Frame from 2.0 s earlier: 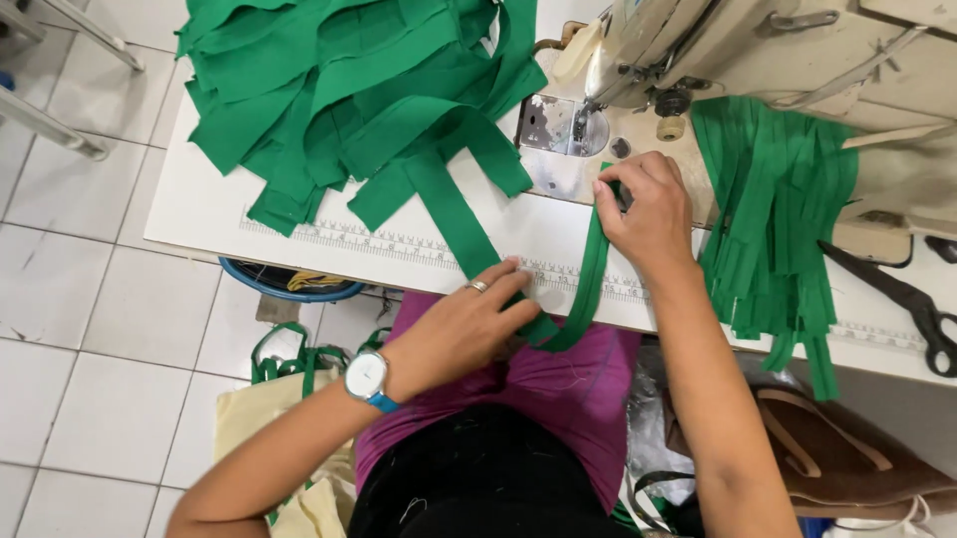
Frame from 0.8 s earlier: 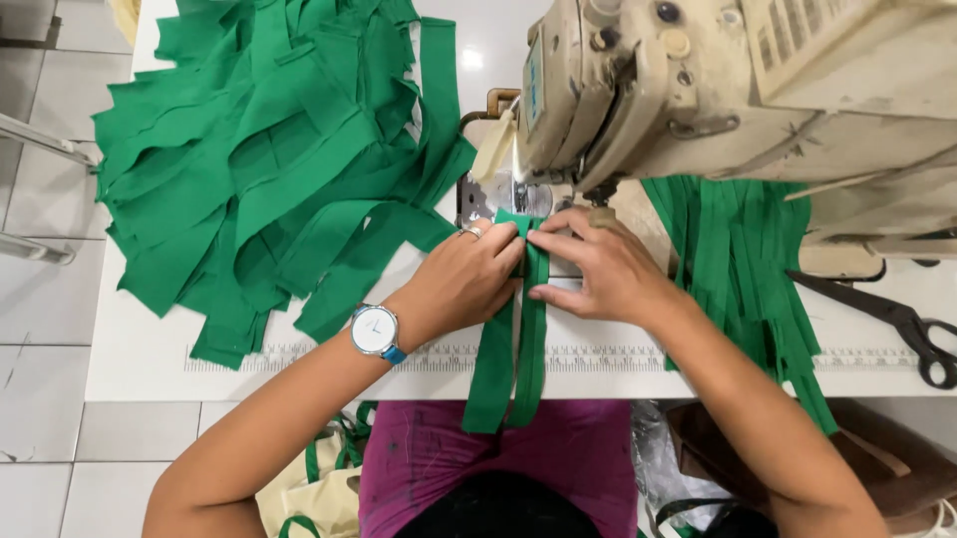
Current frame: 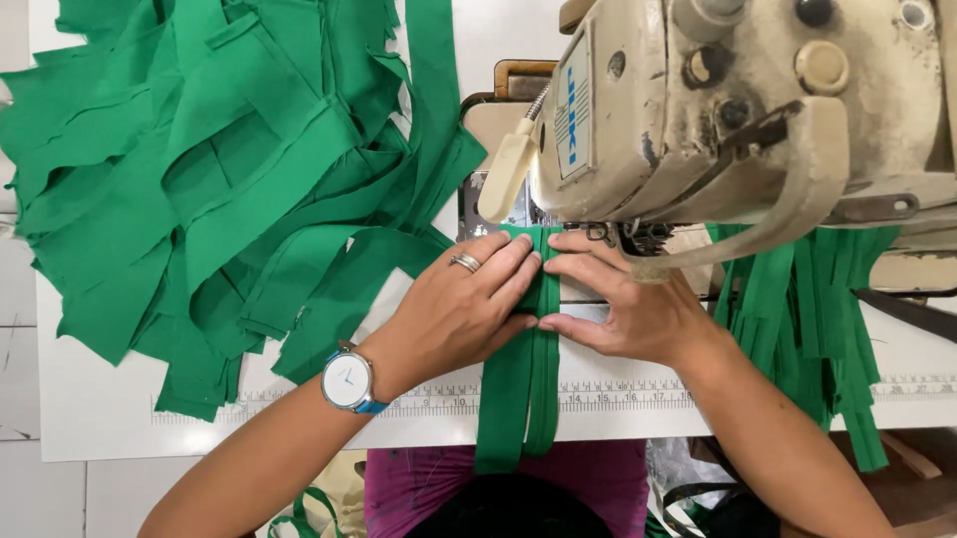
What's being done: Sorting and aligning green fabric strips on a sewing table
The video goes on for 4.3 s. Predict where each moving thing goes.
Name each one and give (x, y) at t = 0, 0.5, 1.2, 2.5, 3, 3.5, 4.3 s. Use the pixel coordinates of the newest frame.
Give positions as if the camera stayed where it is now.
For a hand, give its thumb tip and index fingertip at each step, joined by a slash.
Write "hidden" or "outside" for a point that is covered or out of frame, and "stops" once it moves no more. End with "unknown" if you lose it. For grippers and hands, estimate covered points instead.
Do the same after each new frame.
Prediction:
green zipper: (546, 344) (545, 344) (564, 353) (551, 332) stops
green fabric strip: (507, 356) (507, 358) (504, 370) (515, 441) (521, 449) (534, 398) (534, 359)
left hand: (537, 318)/(536, 257) (537, 304)/(532, 261) (505, 268)/(495, 263) (470, 416)/(493, 401) (477, 428)/(495, 408) (504, 356)/(511, 342) (526, 277)/(529, 234)
right hand: (547, 318)/(546, 273) (551, 316)/(546, 272) (556, 320)/(553, 267) (568, 419)/(578, 380) (549, 446)/(552, 415) (562, 411)/(561, 395) (531, 372)/(528, 363)

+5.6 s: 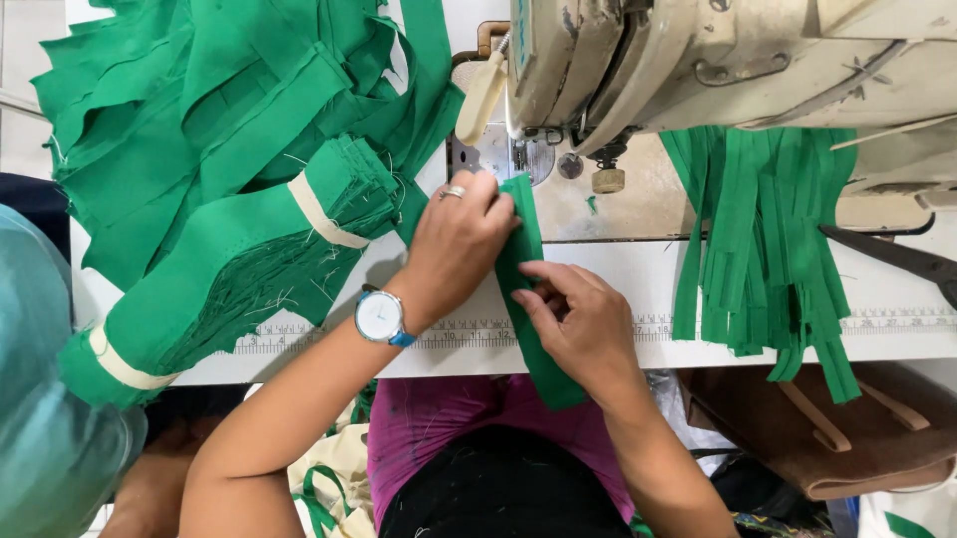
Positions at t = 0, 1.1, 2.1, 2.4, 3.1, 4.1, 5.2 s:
green zipper: hidden (540, 275) (541, 267) (540, 267) (541, 267) (536, 256) (534, 284)
left hand: (514, 210)/(499, 208) (524, 197)/(513, 179) (522, 201)/(506, 178) (521, 201)/(511, 175) (519, 197)/(503, 179) (500, 182)/(501, 197) (521, 347)/(511, 339)
right hand: (523, 290)/(523, 268) (535, 218)/(527, 179) (532, 218)/(522, 186) stops

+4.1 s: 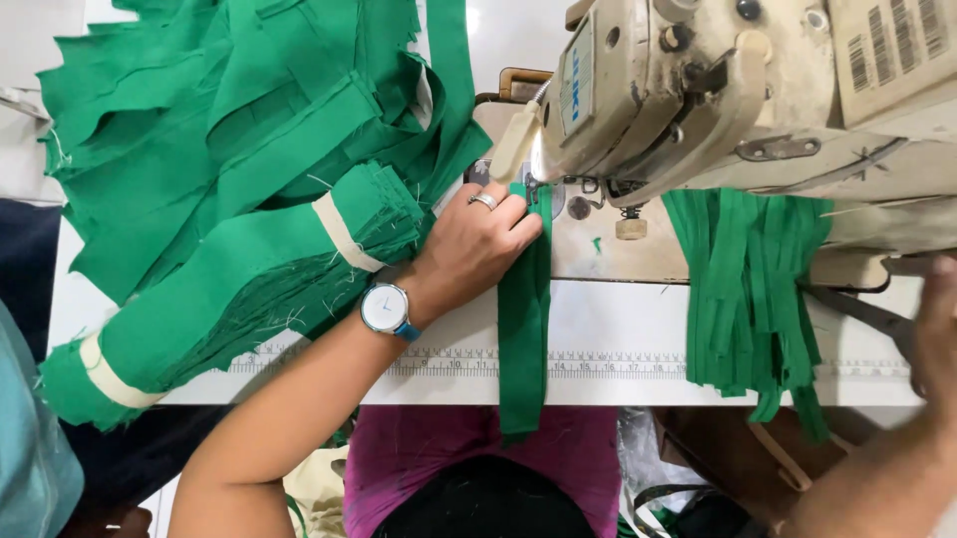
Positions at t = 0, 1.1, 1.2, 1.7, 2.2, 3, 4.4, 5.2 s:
green zipper: (547, 291) (544, 318) (545, 320) (539, 327) (537, 326) (552, 333) (546, 310) (540, 287)
green fabric strip: (522, 309) (522, 313) (522, 319) (463, 294) (483, 327) (535, 338) (523, 278) (529, 249)
left hand: (517, 218)/(517, 233) (526, 380)/(518, 372) (518, 380)/(512, 377) (442, 331)/(452, 310) (473, 358)/(492, 342) (534, 302)/(565, 293) (536, 324)/(547, 311) (537, 246)/(546, 232)

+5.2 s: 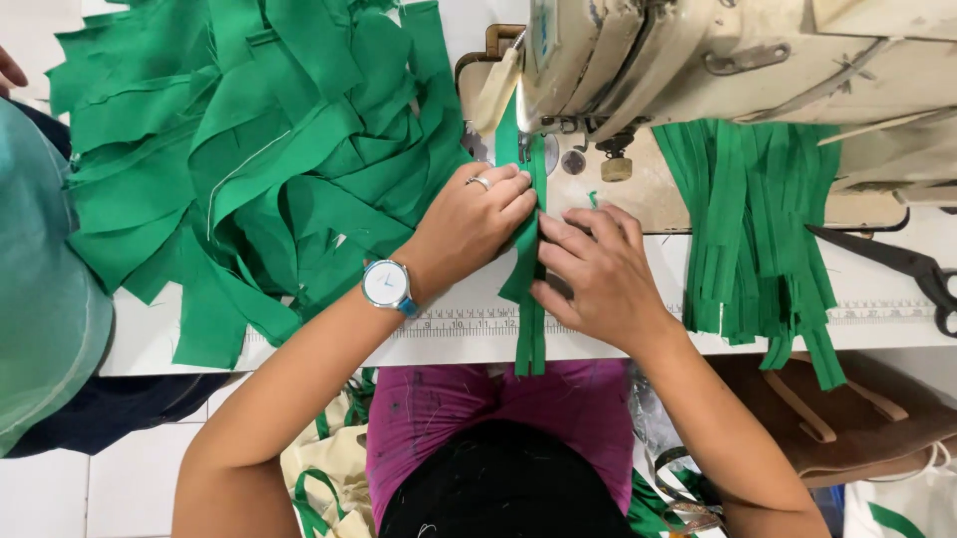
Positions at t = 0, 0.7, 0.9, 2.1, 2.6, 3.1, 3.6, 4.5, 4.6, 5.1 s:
green zipper: (535, 247) (540, 233) (541, 233) (534, 163) (538, 168) (539, 166) (538, 165) (538, 167) (537, 166) (535, 157)
green fabric strip: (522, 209) (518, 212) (518, 211) (508, 145) (510, 146) (510, 140) stops
left hand: (529, 205)/(537, 191) (534, 279)/(530, 272) (538, 277)/(533, 272) (527, 201)/(527, 204) (530, 212)/(527, 218) (520, 198)/(524, 195) (519, 186)/(533, 179) (531, 216)/(521, 227) (530, 218)/(518, 231) (518, 253)/(509, 243)
right hand: (527, 280)/(543, 259) (524, 353)/(527, 321) (526, 351)/(526, 321) (531, 274)/(542, 260) (537, 274)/(546, 269) (534, 273)/(538, 263) (535, 273)/(534, 259) (537, 275)/(541, 261) (537, 277)/(539, 259) (536, 280)/(534, 256)

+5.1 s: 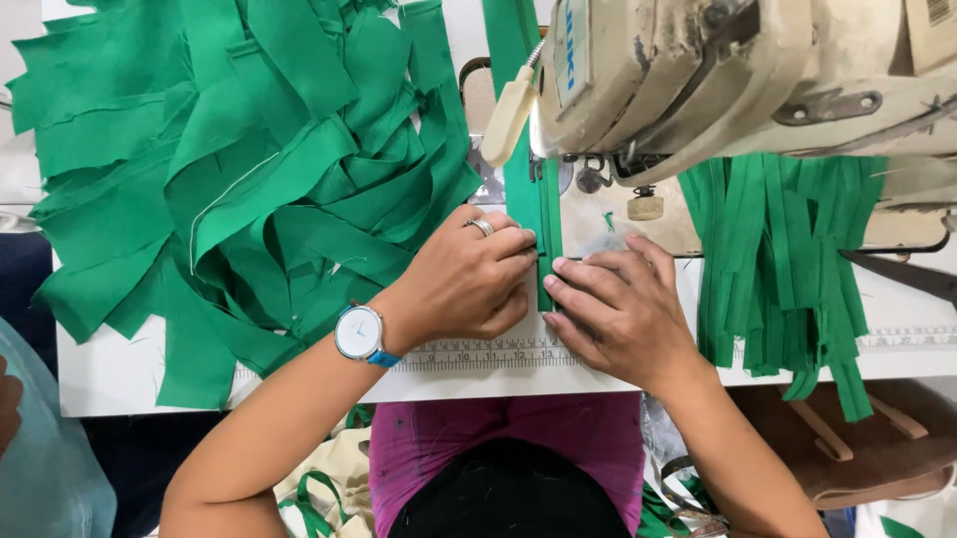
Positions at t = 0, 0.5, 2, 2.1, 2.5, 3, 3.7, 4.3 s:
green zipper: (549, 176) (542, 170) (524, 57) (524, 57) (524, 57) (524, 57) (524, 57) (524, 44)
green fabric strip: (520, 157) (509, 81) (502, 55) (501, 56) (497, 60) (487, 49) (487, 49) (490, 21)
left hand: (529, 283)/(520, 270) (520, 243)/(519, 228) (507, 204)/(504, 190) (504, 206)/(502, 194) (502, 205)/(502, 193) (473, 196)/(485, 193) (512, 185)/(509, 151) (534, 188)/(525, 152)
right hand: (548, 311)/(546, 285) (551, 274)/(542, 244) unknown

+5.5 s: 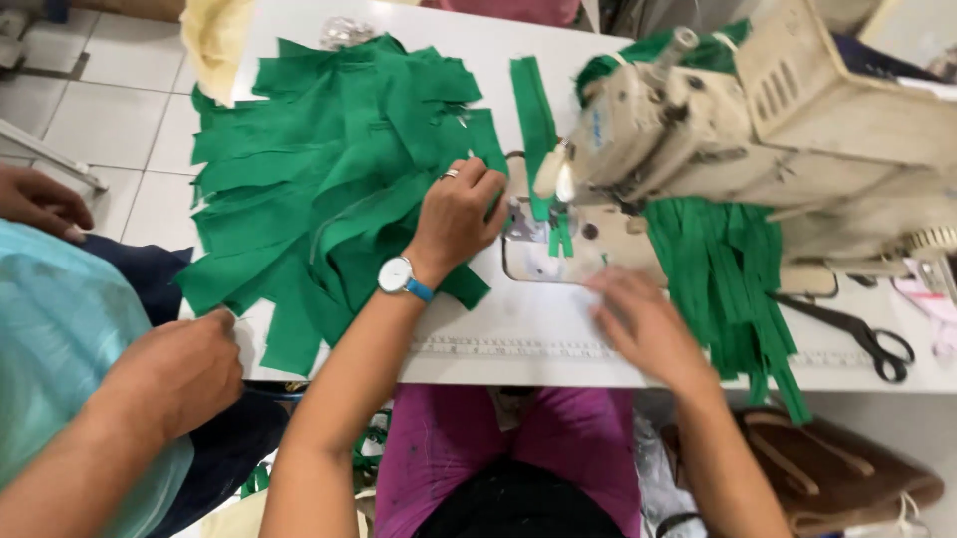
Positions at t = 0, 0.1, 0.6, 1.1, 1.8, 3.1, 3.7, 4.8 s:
green zipper: (546, 142) (546, 142) (542, 177) (551, 140) (535, 138) (527, 143) (538, 147) (538, 147)
green fabric strip: (531, 134) (531, 134) (543, 127) (550, 128) (525, 137) (521, 133) (532, 144) (532, 144)
green zipper: hidden hidden hidden hidden hidden hidden (680, 279) (569, 319)
left hand: (505, 197)/(498, 188) (508, 215)/(501, 192) (538, 249)/(527, 260) (551, 265)/(544, 269) (549, 255)/(562, 238) (530, 215)/(545, 184) (614, 351)/(619, 349) (590, 385)/(575, 348)
right hand: (595, 313)/(582, 286) (598, 384)/(582, 358) (769, 431)/(756, 413) (707, 413)/(694, 394) (687, 404)/(674, 387) (592, 284)/(591, 247) (689, 334)/(686, 329) (562, 320)/(554, 275)

